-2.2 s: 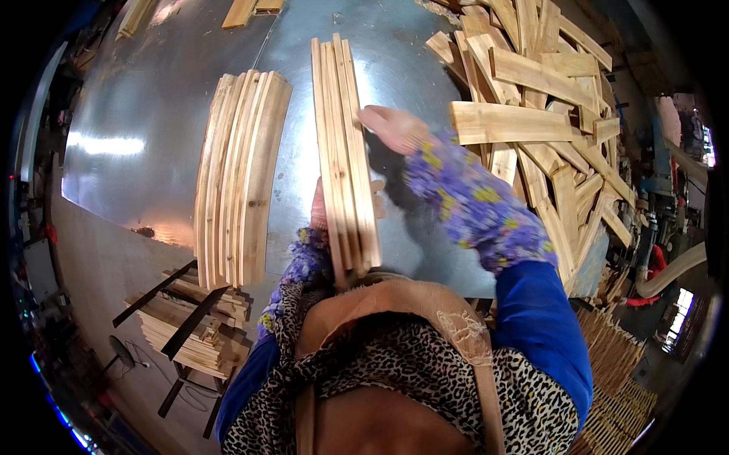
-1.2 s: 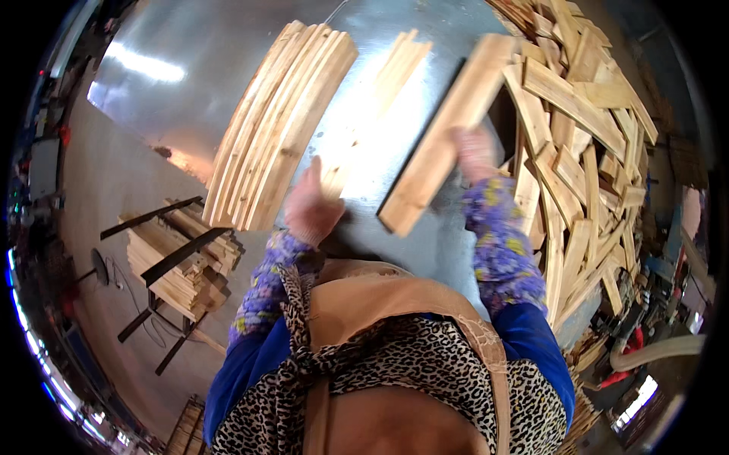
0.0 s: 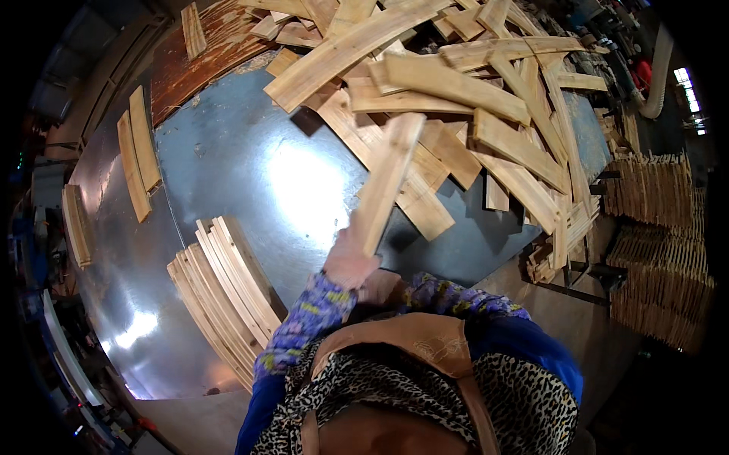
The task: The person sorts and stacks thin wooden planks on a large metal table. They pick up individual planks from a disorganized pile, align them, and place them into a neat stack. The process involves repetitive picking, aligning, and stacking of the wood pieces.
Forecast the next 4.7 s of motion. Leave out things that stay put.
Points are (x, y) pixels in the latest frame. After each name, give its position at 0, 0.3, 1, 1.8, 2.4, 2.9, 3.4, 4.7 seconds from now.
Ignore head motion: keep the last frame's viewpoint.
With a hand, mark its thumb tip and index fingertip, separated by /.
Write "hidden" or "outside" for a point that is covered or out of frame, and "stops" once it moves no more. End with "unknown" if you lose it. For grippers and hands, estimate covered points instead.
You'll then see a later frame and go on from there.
bundle of pale planks: (241, 273) (241, 273) (241, 273) (241, 273) (241, 273) (241, 273) (241, 273) (244, 301)
small bunch of thin planks: (387, 182) (292, 249) (308, 246) (300, 268) (288, 253) (297, 266) (292, 249) (273, 261)
flat wooden plank: (376, 154) (377, 147) (316, 237) hidden hidden hidden hidden hidden
knotted wooden plank: hidden (468, 67) (356, 86) (286, 238) (261, 248) (272, 267) hidden hidden
long pale plank: hidden hidden (357, 45) (357, 45) (312, 100) (297, 169) (288, 234) hidden
tan wooden plank: hidden hidden hidden hidden hidden (400, 207) (368, 222) (287, 249)
left hand: (382, 255)/(353, 213) (318, 274)/(292, 253) (320, 274)/(315, 263) (293, 268)/(301, 251) (268, 273)/(290, 257) (279, 277)/(310, 265) (328, 287)/(282, 282) (331, 315)/(290, 306)
right hand: (353, 289)/(351, 278) (416, 211)/(416, 178) (400, 95)/(374, 62) (319, 258)/(335, 252) (288, 173)/(302, 155) (369, 248)/(375, 208) (365, 229)/(369, 216) (279, 237)/(279, 206)

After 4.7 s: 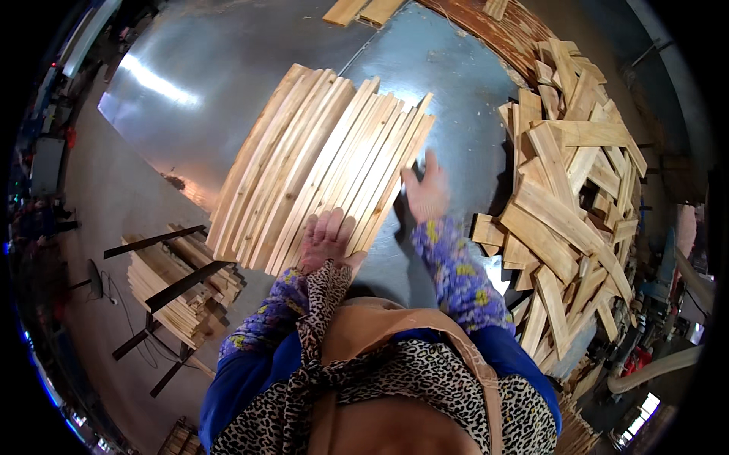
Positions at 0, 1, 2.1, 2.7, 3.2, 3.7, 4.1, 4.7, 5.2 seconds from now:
wide stack of planks: (277, 162) (277, 162) (278, 166) (272, 156) (273, 151) (251, 127) (249, 100) (146, 87) (146, 87)
long tan plank: hidden hidden hidden hidden (487, 224) (487, 224) (481, 221) (374, 147) (277, 108)
golden wooden plank: hidden hidden hidden hidden hidden hidden hidden (442, 217) (451, 171)
left hand: (360, 257)/(353, 217) (288, 172)/(280, 151) (220, 177)/(228, 186) (224, 168)/(225, 164) (227, 149)/(209, 133) (201, 126)/(195, 111) (216, 74)/(213, 62) (374, 170)/(364, 154) (257, 140)/(259, 116)
right hand: (407, 170)/(429, 155) (312, 160)/(311, 148) (336, 202)/(364, 184) (322, 201)/(348, 179) (298, 193)/(329, 171) (273, 175)/(306, 164) (494, 229)/(499, 247) (428, 229)/(454, 214) (453, 245)/(489, 225)

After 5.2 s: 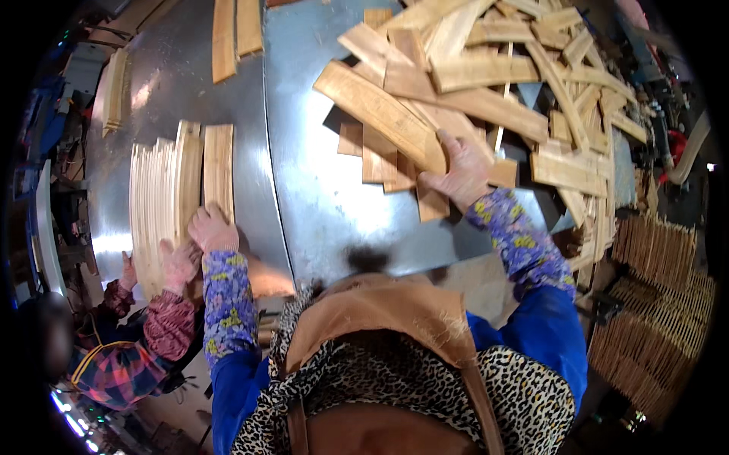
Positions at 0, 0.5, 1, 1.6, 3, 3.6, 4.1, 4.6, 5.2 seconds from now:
long tan plank: (219, 188) (224, 202) (223, 209) stops
bunch of long planks: hidden (447, 2) outside (321, 138) (313, 179) (304, 178) (314, 178) (329, 179) (343, 170)
brownish wooden plank: (467, 100) (467, 100) (467, 100) (418, 99) (306, 193) hidden hidden hidden hidden
long pale plank: hidden hidden hidden hidden (386, 98) (364, 109) (326, 175) hidden hidden
golden wooden plank: (382, 116) (413, 145) (413, 145) (413, 145) (413, 145) (413, 145) (361, 116) (347, 161) hidden
wide tan plank: hidden hidden hidden hidden hidden (397, 112) (397, 112) (397, 112) (361, 144)
left hand: (225, 221)/(212, 204) (252, 243)/(227, 227) (327, 164)/(319, 151) (318, 149)/(327, 149) (288, 189)/(334, 193) (277, 194)/(319, 193) (283, 199)/(325, 194) (304, 206)/(343, 191) (314, 208)/(347, 191)
right hand: (427, 173)/(444, 131) (445, 50)/(450, 15) (475, 50)/(481, 51) (460, 149)/(473, 116) (420, 189)/(421, 146) (386, 189)/(395, 173) (399, 190)/(402, 155) (390, 224)/(396, 192) (388, 199)/(380, 178)

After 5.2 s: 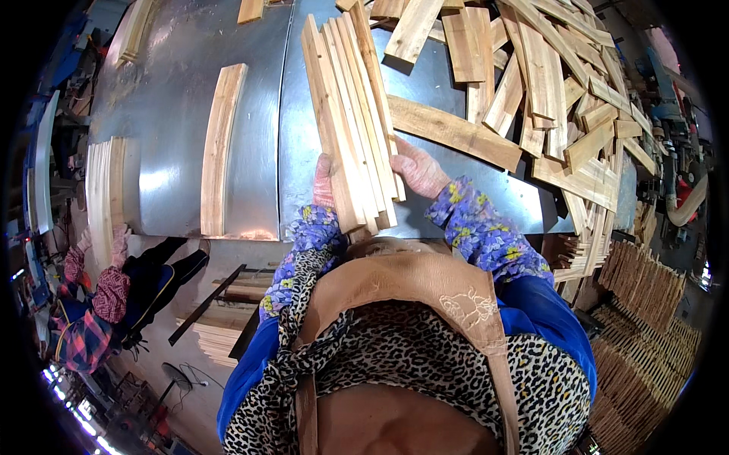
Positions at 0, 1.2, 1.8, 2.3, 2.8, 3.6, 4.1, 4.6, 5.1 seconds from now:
bunch of long planks: (353, 123) (275, 142) (245, 151) (240, 154) (240, 154) (254, 146) (256, 129) (214, 131) (194, 137)
streaked wooden plank: hidden hidden hidden hidden hidden hidden hidden (492, 4) (402, 11)
left hand: (318, 154)/(354, 144) (250, 206)/(253, 196) (219, 201)/(210, 195) (295, 207)/(274, 176) (262, 188)/(254, 177) (219, 185)/(218, 170) (252, 199)/(226, 171) (246, 119)/(226, 93) outside
right hand: (395, 157)/(389, 137) (278, 145)/(311, 118) (249, 156)/(275, 137) (282, 158)/(292, 148) (279, 149)/(283, 153) (281, 137)/(291, 129) (253, 166)/(281, 169) (375, 38)/(394, 24) (457, 54)/(464, 17)

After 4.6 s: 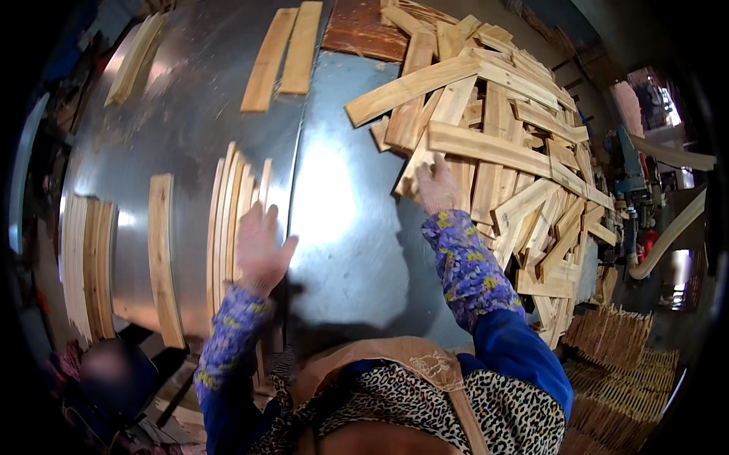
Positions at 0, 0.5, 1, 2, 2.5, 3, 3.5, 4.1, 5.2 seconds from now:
bunch of long planks: (236, 227) (210, 225) stops
brown grained plank: (412, 88) (415, 76) (394, 90) (325, 250) (325, 250) (325, 250) (325, 250) (315, 238) (336, 251)
streaked wooden plank: (513, 157) (436, 149) (464, 173) (361, 240) (305, 251) (253, 282) (227, 283) stops
light wooden plank: hidden (435, 129) (435, 129) (435, 129) (435, 129) (430, 124) (344, 233) (336, 237) (354, 245)
light wooden plank: hidden hidden hidden hidden hidden hidden (444, 116) (449, 113) (298, 273)
left hand: (290, 240)/(270, 207) (385, 116)/(368, 98) (386, 128)/(370, 115) (324, 297)/(312, 279) (328, 292)/(312, 263) (260, 325)/(258, 309) (310, 292)/(288, 276) (341, 285)/(322, 259) (312, 278)/(317, 266)
right hand: (411, 174)/(425, 159) (468, 188)/(478, 150) (465, 245)/(489, 216) (360, 250)/(368, 232) (333, 248)/(346, 223) (409, 177)/(426, 171) (362, 321)/(371, 283) (418, 151)/(436, 147) (372, 289)/(341, 286)

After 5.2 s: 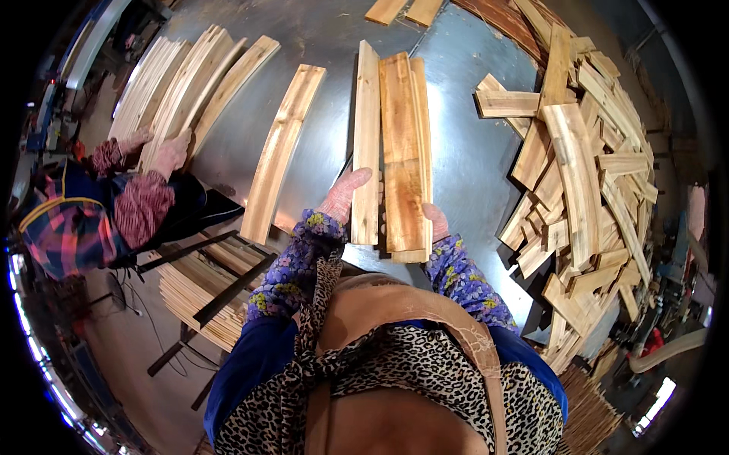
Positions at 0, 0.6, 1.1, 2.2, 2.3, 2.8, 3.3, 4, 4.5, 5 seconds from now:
brown grained plank: (403, 157) (379, 127) (407, 137) (385, 154) (368, 171) (366, 183) (369, 154) (388, 163) (362, 187) (378, 190)
pale knotted plank: (575, 176) (575, 176) (526, 131) (438, 177) (438, 177) (436, 174) (389, 143) hidden hidden hidden
broad light plank: hidden hidden hidden (520, 168) (462, 172) (383, 179) hidden hidden hidden hidden
long light plank: hidden hidden hidden hidden hidden (521, 107) (474, 79) (426, 159) hidden hidden
left hand: (370, 169)/(376, 167) (382, 186)/(357, 157) (395, 193)/(372, 157) (394, 194)/(367, 156) (360, 195)/(354, 177) (346, 187)/(379, 188) (355, 176)/(373, 175) (348, 160)/(373, 151) (345, 189)/(354, 191) (400, 241)/(382, 197)
right hand: (422, 205)/(392, 195) (475, 186)/(487, 164) (548, 166)/(544, 151) (531, 191)/(530, 180) (470, 183)/(471, 170) (426, 207)/(447, 177) (458, 116)/(467, 102) (407, 131)/(386, 142) (369, 177)/(384, 162) (391, 158)/(388, 156)

